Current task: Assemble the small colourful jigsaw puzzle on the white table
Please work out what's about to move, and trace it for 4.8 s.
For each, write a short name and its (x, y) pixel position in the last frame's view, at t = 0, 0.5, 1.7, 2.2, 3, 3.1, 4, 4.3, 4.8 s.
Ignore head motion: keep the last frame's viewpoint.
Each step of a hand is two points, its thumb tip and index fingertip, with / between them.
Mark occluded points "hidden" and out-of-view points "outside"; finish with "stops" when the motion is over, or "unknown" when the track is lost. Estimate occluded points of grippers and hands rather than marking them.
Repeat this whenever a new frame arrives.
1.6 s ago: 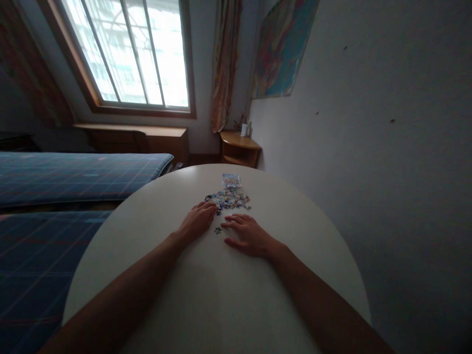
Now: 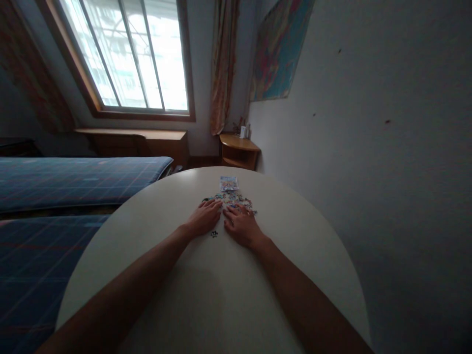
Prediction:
light blue jigsaw piece: hidden hidden (238, 225) (239, 228) (236, 227) (236, 227) (233, 227) (232, 228) (228, 230)
blue-green patterned jigsaw piece: (221, 217) (225, 217) hidden hidden (227, 226) (227, 225) (225, 225) (223, 225) (220, 223)
left hand: (219, 213)/(225, 205) (223, 220)/(229, 221) (225, 233)/(232, 231) (232, 242)/(234, 236) (225, 228)/(228, 228) (225, 228)/(228, 226) (225, 227)/(229, 224) (225, 228)/(229, 224) (216, 219)/(218, 216)
right hand: (225, 221)/(223, 211) (232, 221)/(227, 206) (241, 227)/(237, 228) (241, 226)/(243, 228) (238, 230)/(238, 227) (238, 230)/(237, 228) (235, 231)/(232, 227) stops

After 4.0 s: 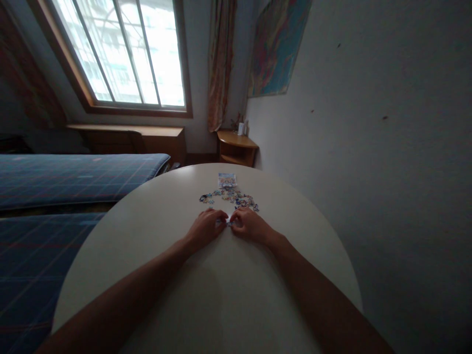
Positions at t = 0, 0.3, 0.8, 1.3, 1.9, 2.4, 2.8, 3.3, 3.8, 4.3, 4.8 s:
blue-green patterned jigsaw piece: (223, 221) (222, 222) (218, 220) (218, 219) (217, 218) (208, 215) hidden hidden hidden hidden hidden
left hand: (223, 223)/(227, 220) (223, 224)/(227, 220) (214, 215)/(216, 212) (215, 218)/(218, 216) (215, 219)/(218, 218) (201, 210)/(204, 210) (203, 209)/(205, 208) (211, 213)/(217, 205) (215, 218)/(221, 212) (213, 219)/(219, 210) (213, 220)/(212, 217)

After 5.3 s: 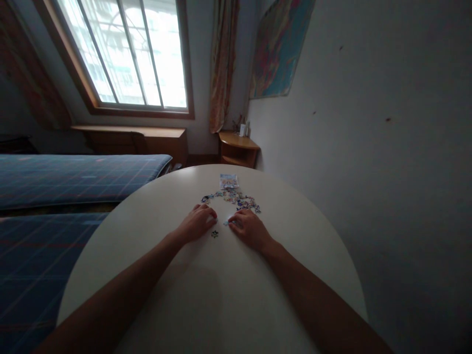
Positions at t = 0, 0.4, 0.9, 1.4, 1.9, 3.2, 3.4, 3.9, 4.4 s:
pale blue jigsaw piece: (212, 218) (216, 221) (222, 223) (224, 223) hidden hidden hidden hidden hidden
grey-blue jigsaw piece: hidden hidden hidden (239, 221) (243, 228) stops
left hand: (214, 221)/(216, 219) (214, 224)/(216, 222) (217, 223)/(220, 222) (230, 226)/(234, 218) (228, 231)/(233, 229) (228, 235)/(233, 230) stops
right hand: (230, 225)/(228, 222) (230, 226)/(228, 220) (230, 225)/(227, 220) (242, 219)/(241, 221) (245, 225)/(246, 226) (247, 219)/(243, 206) (245, 219)/(242, 206) (241, 219)/(238, 206) (241, 218)/(240, 206)

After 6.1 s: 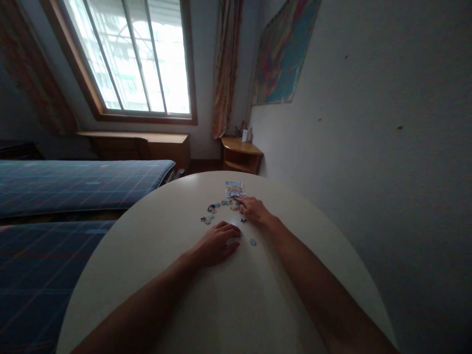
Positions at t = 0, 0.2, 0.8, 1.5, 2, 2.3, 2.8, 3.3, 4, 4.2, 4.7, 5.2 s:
sky blue jigsaw piece: hidden hidden hidden hidden (229, 203) (234, 202) (249, 222) (244, 229) (241, 232) (241, 233) (242, 234) (244, 236)
left hand: (238, 244)/(243, 240) (238, 244)/(243, 239) (238, 244)/(242, 239) (237, 242)/(242, 239) (233, 238)/(238, 237) (233, 238)/(238, 239) (233, 236)/(237, 237) (234, 238)/(239, 238) (234, 237)/(239, 238) (234, 236)/(239, 238) (233, 236)/(238, 236) (237, 244)/(246, 237)
right hand: (241, 205)/(236, 199) (240, 206)/(236, 200) (234, 213)/(234, 206) (226, 211)/(227, 202) (227, 204)/(230, 204) (233, 202)/(233, 202) (252, 224)/(248, 223) (248, 229)/(241, 226) (243, 231)/(237, 232) (243, 232)/(237, 232) (248, 229)/(243, 228) (254, 243)/(251, 239)

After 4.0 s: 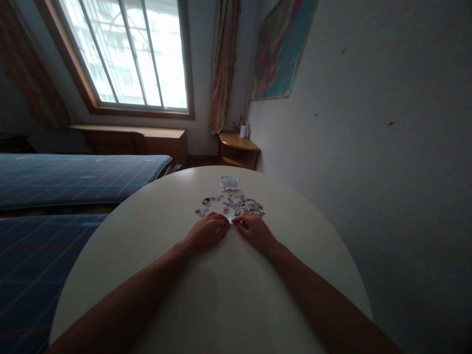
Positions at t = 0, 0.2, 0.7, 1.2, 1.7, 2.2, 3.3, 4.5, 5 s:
turquoise jigsaw piece: hidden hidden hidden hidden hidden hidden hidden (212, 204) (216, 220)
left hand: (226, 228)/(232, 229) (227, 227)/(232, 229) (226, 227)/(231, 228) (229, 235)/(238, 229) (229, 236)/(239, 230) (214, 217)/(214, 204) (210, 206)/(210, 196) (211, 206)/(214, 204) (216, 220)/(216, 221)
right hand: (236, 223)/(230, 223) (236, 223)/(231, 223) (241, 221)/(236, 219) (246, 234)/(243, 230) (246, 235)/(246, 231) (245, 232)/(245, 231) (245, 232)/(244, 230) (245, 232)/(244, 230) (236, 237)/(230, 223)

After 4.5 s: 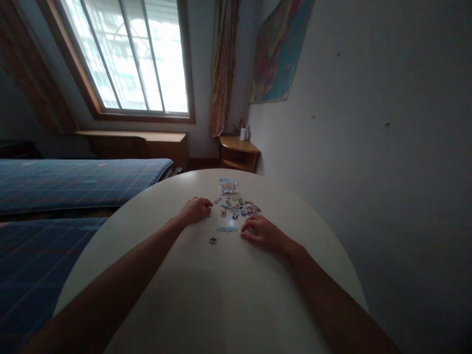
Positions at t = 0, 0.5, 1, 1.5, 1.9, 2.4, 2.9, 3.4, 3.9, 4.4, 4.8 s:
turquoise jigsaw piece: (210, 207) (213, 223) (216, 228) stops
left hand: (209, 209)/(212, 207) (213, 223)/(214, 224) (213, 225)/(216, 226) (213, 225)/(215, 228) (215, 231)/(217, 231) (214, 234)/(219, 235) (192, 214)/(194, 203) (200, 219)/(203, 214) (202, 220)/(202, 220) (205, 224)/(206, 221) (206, 225)/(208, 225)
right hand: (242, 235)/(242, 233) (232, 240)/(227, 226) (226, 249)/(220, 232) stops

